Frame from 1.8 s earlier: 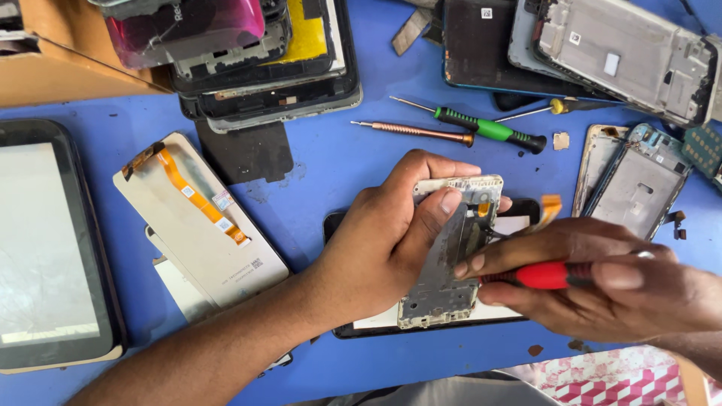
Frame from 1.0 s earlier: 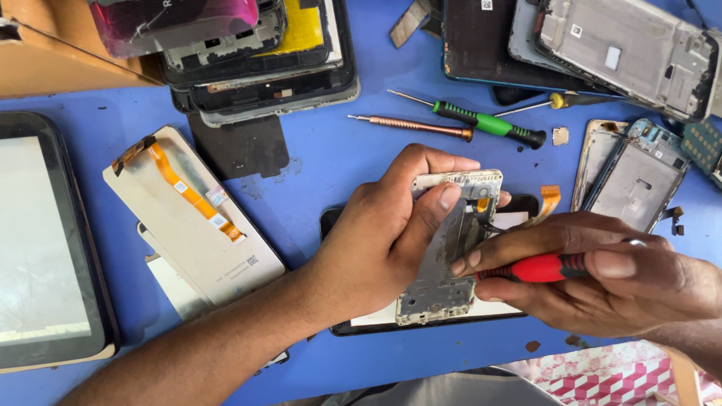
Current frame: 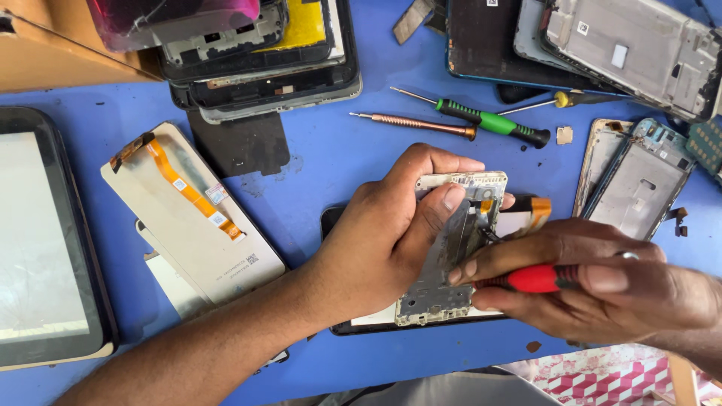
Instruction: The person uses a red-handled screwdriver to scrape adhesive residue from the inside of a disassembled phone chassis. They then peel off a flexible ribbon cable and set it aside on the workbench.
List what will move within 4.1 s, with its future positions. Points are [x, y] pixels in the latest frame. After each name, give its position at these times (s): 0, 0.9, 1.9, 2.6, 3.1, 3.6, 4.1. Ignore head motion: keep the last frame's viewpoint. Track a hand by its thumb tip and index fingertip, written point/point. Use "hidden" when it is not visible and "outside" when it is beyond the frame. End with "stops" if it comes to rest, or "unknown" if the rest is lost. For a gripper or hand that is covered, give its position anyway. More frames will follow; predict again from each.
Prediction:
red-handled screwdriver: [535, 279] [541, 283] [565, 262] [562, 258] [557, 271] [551, 274] [542, 283]
right hand: [599, 258]/[499, 277] [586, 290]/[486, 266] [621, 241]/[499, 256] [520, 257]/[502, 216] [607, 236]/[512, 267] [535, 238]/[497, 255] [589, 272]/[491, 264]

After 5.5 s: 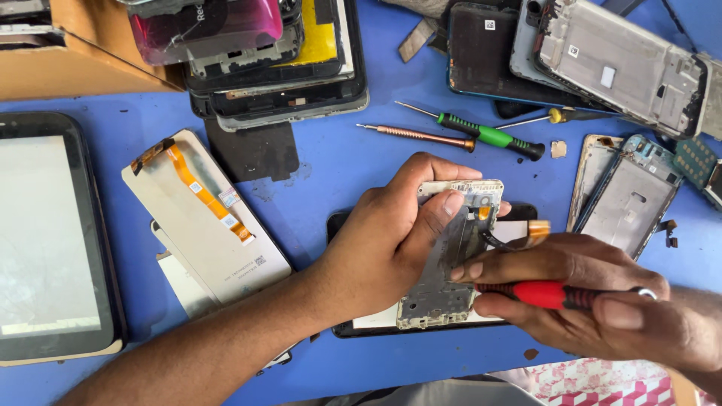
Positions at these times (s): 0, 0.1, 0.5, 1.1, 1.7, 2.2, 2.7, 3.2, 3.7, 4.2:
red-handled screwdriver: [540, 293] [567, 269] [585, 256] [555, 260] [563, 258] [562, 265] [556, 254] [549, 274] [551, 276] [556, 275]
right hand: [607, 284]/[507, 279] [619, 254]/[508, 268] [546, 267]/[497, 238] [542, 286]/[505, 254] [632, 242]/[503, 261] [639, 245]/[507, 258] [632, 235]/[505, 259] [567, 225]/[527, 245] [620, 226]/[507, 259] [620, 237]/[497, 279]

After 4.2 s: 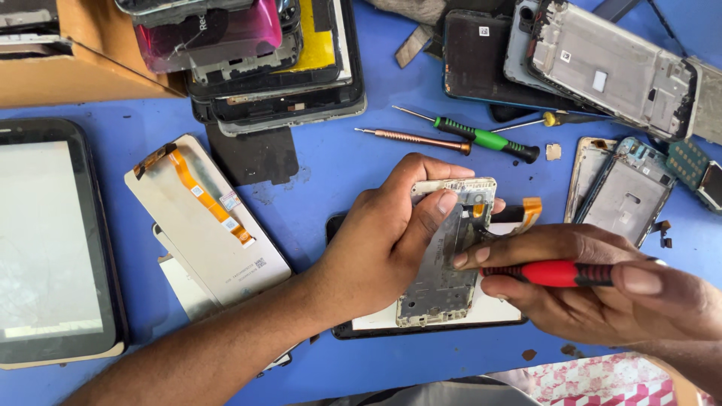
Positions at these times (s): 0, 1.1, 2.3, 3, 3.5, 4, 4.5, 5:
red-handled screwdriver: [551, 273] [563, 262] [558, 266] [549, 275] [547, 271] [552, 281] [554, 285] [553, 277]
right hand: [612, 235]/[493, 278] [623, 228]/[503, 276] [587, 221]/[497, 262] [613, 225]/[514, 267] [615, 248]/[494, 272] [627, 237]/[502, 268] [535, 254]/[520, 217] [592, 255]/[496, 256]

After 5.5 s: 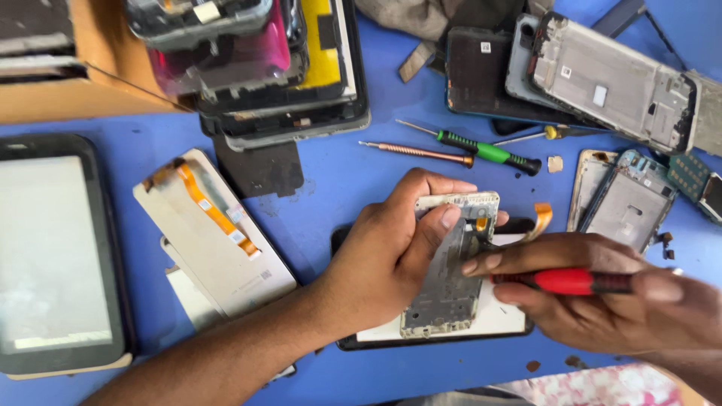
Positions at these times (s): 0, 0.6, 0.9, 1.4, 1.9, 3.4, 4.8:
red-handled screwdriver: [563, 281] [548, 294] [548, 294] [540, 299] [549, 296] [545, 289] [542, 287]
right hand: [602, 274]/[499, 275] [620, 256]/[495, 269] [645, 263]/[501, 268] [595, 290]/[495, 285] [534, 263]/[518, 242] [592, 238]/[520, 274] [594, 260]/[491, 278]

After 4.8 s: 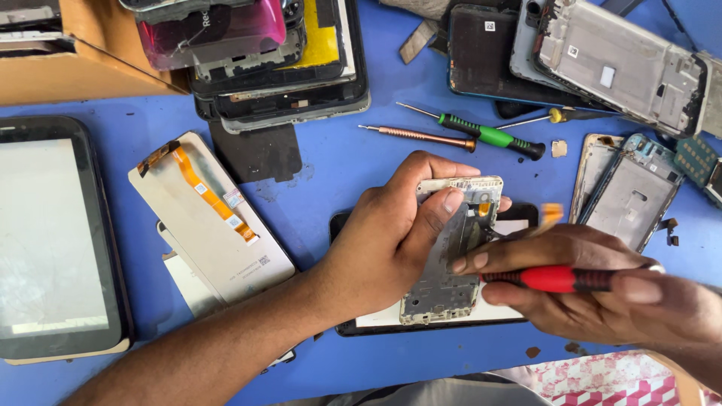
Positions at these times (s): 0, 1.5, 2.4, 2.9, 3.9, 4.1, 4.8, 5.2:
red-handled screwdriver: [548, 279] [559, 260] [552, 279] [559, 273] [552, 285] [543, 293] [546, 271] [545, 265]
right hand: [605, 252]/[495, 269] [632, 245]/[505, 270] [597, 233]/[499, 279] [627, 241]/[507, 283] [561, 248]/[516, 248] [533, 280]/[493, 271] [602, 237]/[496, 265] [608, 251]/[495, 266]

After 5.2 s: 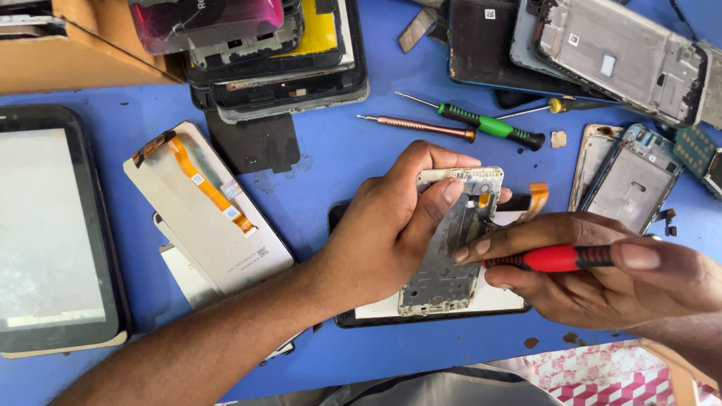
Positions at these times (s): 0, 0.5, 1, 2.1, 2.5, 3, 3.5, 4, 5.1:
red-handled screwdriver: [552, 258] [555, 247] [541, 270] [539, 270] [553, 261] [554, 275] [546, 293] [546, 278] [555, 256]
right hand: [618, 245]/[499, 259] [629, 231]/[495, 253] [593, 248]/[498, 252] [582, 278]/[484, 270] [601, 279]/[485, 271] [622, 258]/[508, 266] [567, 293]/[478, 266] [591, 275]/[503, 273] [600, 206]/[503, 248]

